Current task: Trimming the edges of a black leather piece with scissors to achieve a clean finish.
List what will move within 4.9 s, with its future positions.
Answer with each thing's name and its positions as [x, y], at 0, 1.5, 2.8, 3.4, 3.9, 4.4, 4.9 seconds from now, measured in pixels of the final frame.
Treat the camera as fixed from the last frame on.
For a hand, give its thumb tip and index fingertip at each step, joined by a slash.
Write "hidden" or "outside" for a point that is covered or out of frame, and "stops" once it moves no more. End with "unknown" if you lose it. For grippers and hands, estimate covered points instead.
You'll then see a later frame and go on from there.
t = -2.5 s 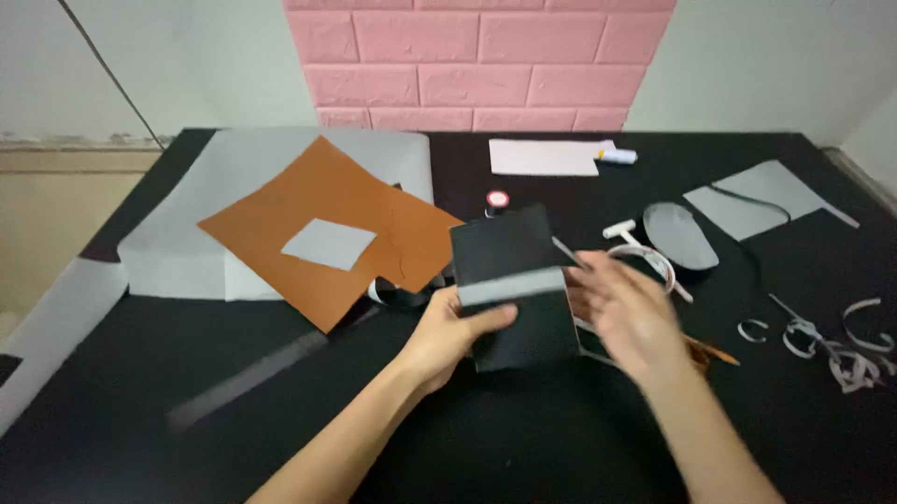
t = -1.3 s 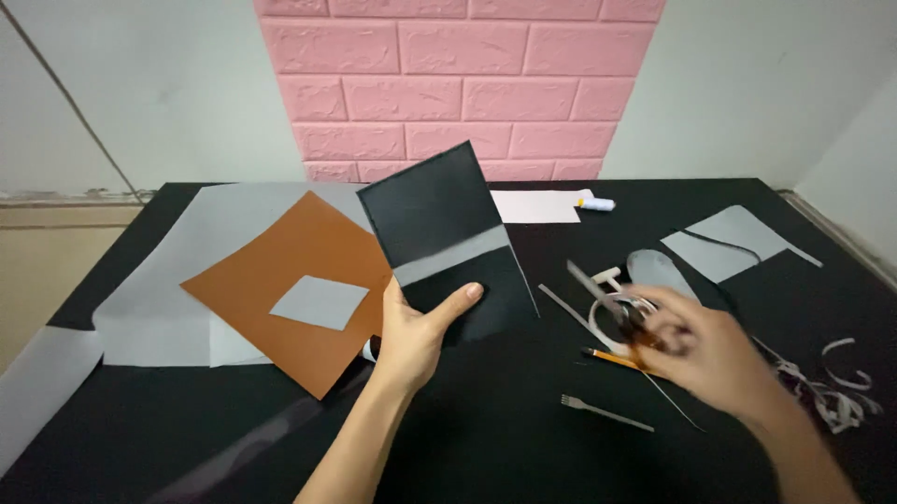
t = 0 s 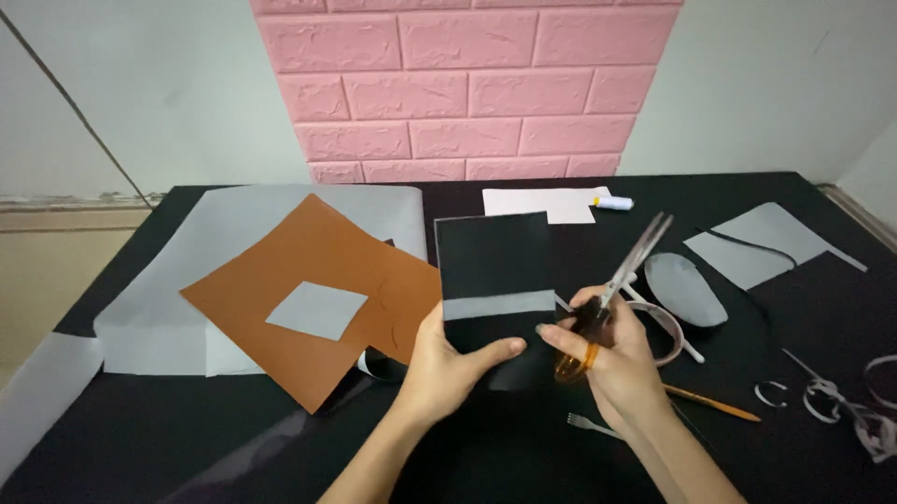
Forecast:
large black leather piece with gray band: [498, 302] [515, 308] [406, 251] [416, 255] [417, 254] [494, 345] [501, 407]
small black leather panel: [505, 351] [516, 358] [439, 288] [443, 294] [443, 293] [488, 392] [502, 451]
orange-handled scissors: [605, 298] [622, 305] [525, 335] [527, 337] [538, 327] [562, 315] [537, 346]
left hand: [519, 341]/[497, 302] [502, 323]/[505, 315] [443, 288]/[417, 255] [449, 299]/[426, 261] [450, 295]/[427, 260] [500, 391]/[488, 318] [500, 482]/[490, 410]
right hand: [547, 332]/[574, 308] [544, 331]/[576, 310] [510, 363]/[496, 334] [513, 367]/[496, 328] [518, 358]/[505, 323] [528, 353]/[542, 294] [523, 386]/[533, 309]

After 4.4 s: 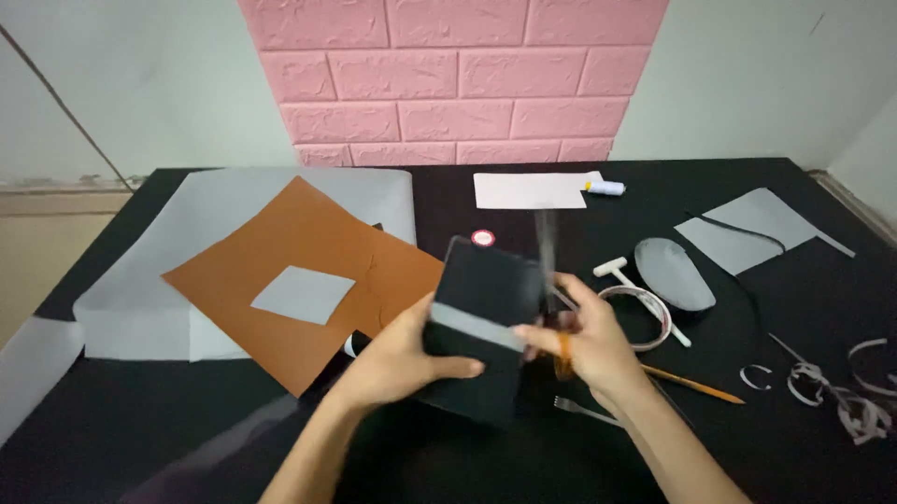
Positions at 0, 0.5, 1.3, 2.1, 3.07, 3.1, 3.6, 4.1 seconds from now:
large black leather piece with gray band: [479, 328] [487, 391] [508, 419] [523, 457] stops
small black leather panel: [474, 375] [488, 433] [466, 478] [524, 448] [508, 467] [507, 468] [514, 448] [511, 461]
orange-handled scissors: [549, 298] [524, 330] [497, 322] [501, 319] [547, 352] stops
left hand: [485, 374]/[475, 302] [485, 464]/[477, 393] [494, 478]/[500, 487] [527, 449]/[527, 409] [526, 464]/[530, 418] [525, 461]/[529, 415] [480, 475]/[480, 450] [475, 477]/[472, 460]
right hand: [515, 336]/[529, 277] [509, 369]/[521, 293] [495, 368]/[489, 308] [502, 362]/[496, 297] [548, 450]/[535, 394] [547, 468]/[536, 398] [551, 439]/[551, 441] [545, 483]/[541, 466]

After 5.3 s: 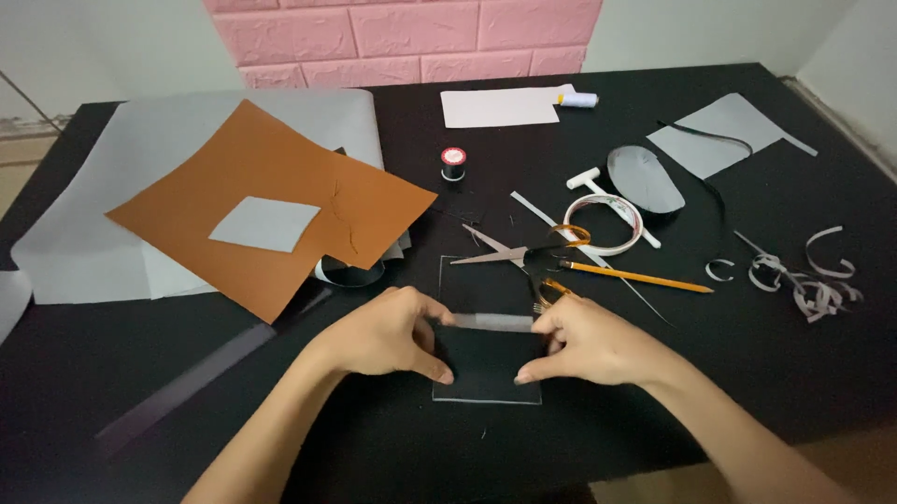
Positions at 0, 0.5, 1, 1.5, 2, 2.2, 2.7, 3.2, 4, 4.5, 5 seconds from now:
left hand: [446, 379]/[456, 344] [448, 382]/[455, 344] [448, 384]/[455, 353] [452, 387]/[455, 352] [451, 393]/[437, 370] [452, 393]/[433, 376] [458, 405]/[420, 374] [458, 407]/[434, 359] [454, 416]/[459, 330] [456, 341]/[460, 339] [452, 348]/[455, 334]
right hand: [530, 374]/[541, 366] [533, 370]/[544, 367] [527, 374]/[547, 369] [529, 374]/[527, 360] [532, 375]/[530, 365] [532, 374]/[526, 364] [525, 399]/[549, 376] [516, 398]/[550, 374] [520, 400]/[493, 316] [521, 401]/[513, 328] [533, 348]/[537, 345]

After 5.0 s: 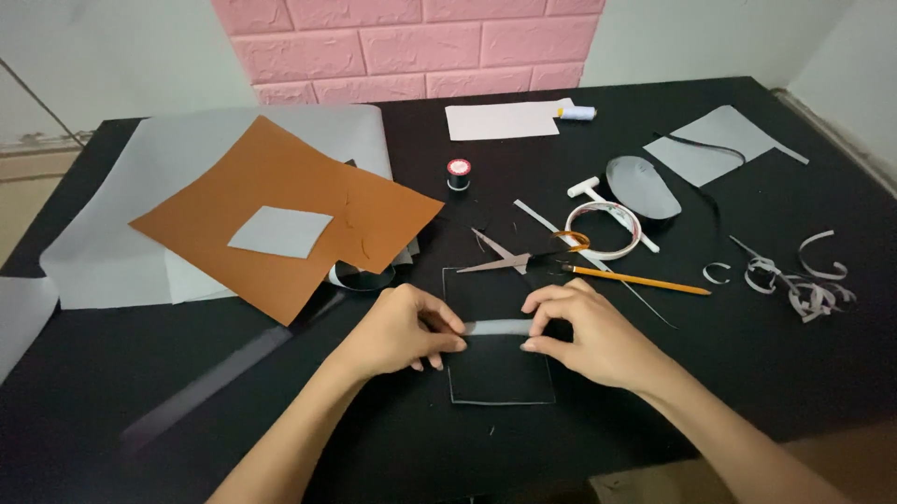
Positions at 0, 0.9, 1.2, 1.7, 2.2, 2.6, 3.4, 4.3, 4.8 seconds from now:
large black leather piece with gray band: [496, 328] [496, 328] [496, 328] [496, 328] [496, 328] [490, 342] [465, 328] [414, 212] [325, 174]
small black leather panel: [500, 368] [491, 371] [477, 374] [477, 374] [477, 374] [495, 393] [461, 375] [422, 246] [348, 193]
orange-handled scissors: [523, 260] [523, 260] [523, 260] [523, 260] [523, 260] [523, 260] [535, 273] [517, 204] [456, 256]
left hand: [458, 347]/[461, 335] [466, 382]/[474, 336] [445, 306]/[446, 295] [450, 327]/[453, 299] [444, 318]/[445, 280] [464, 340]/[444, 277] [450, 301]/[431, 279] [428, 239]/[410, 210] [354, 193]/[326, 171]
right hand: [535, 348]/[539, 345] [523, 353]/[501, 310] [499, 381]/[466, 333] [453, 422]/[423, 375] [504, 372]/[476, 333] [548, 307]/[517, 268] [561, 315]/[539, 256] [484, 231]/[487, 201] [443, 286]/[437, 275]

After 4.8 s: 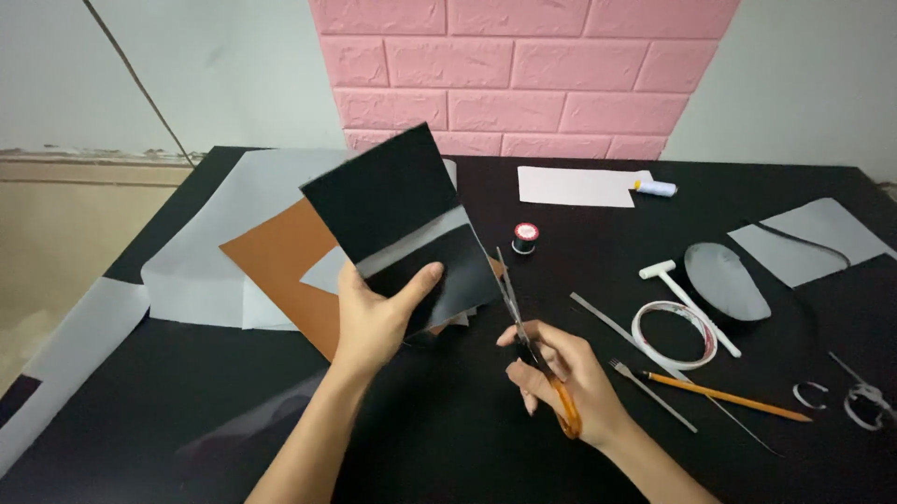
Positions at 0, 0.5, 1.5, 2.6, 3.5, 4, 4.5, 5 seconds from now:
large black leather piece with gray band: [411, 242] [418, 245] [417, 245] [421, 249] [426, 250] [425, 249] [447, 259] [453, 264]
small black leather panel: [440, 283] [447, 288] [444, 286] [449, 291] [453, 292] [453, 291] [468, 301] [473, 304]
left hand: [434, 262]/[409, 234] [442, 268]/[412, 233] [440, 270]/[414, 241] [444, 275]/[413, 238] [448, 275]/[420, 244] [449, 272]/[421, 241] [466, 287]/[440, 250] [473, 289]/[446, 251]

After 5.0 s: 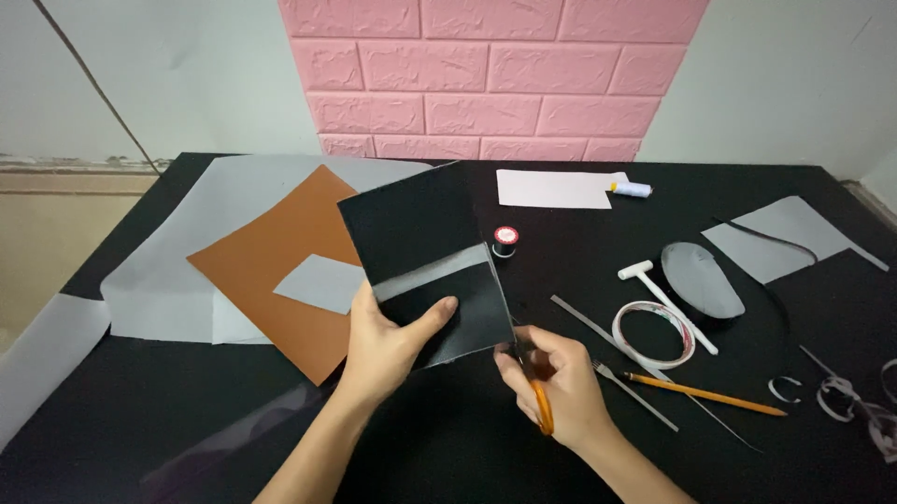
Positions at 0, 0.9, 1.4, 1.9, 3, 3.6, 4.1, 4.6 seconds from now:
large black leather piece with gray band: [429, 272] [427, 270] [440, 279] [451, 287] [449, 286] [457, 296] stops
small black leather panel: [448, 315] [450, 314] [460, 330] [470, 336] [464, 336] [470, 347] stops
orange-handled scissors: [516, 343] [514, 344] [526, 335] [526, 331] [521, 330] stops
left hand: [451, 297]/[423, 258] [435, 287]/[421, 259] [432, 276]/[429, 276] [441, 285]/[437, 284] [439, 284]/[436, 280] [451, 291]/[445, 288] stops
right hand: [494, 359]/[494, 363] [491, 353]/[491, 362] [502, 358]/[498, 352] [505, 363]/[498, 348] [500, 358]/[493, 347] [504, 364]/[499, 346] [502, 363]/[497, 344] [507, 372]/[497, 339]

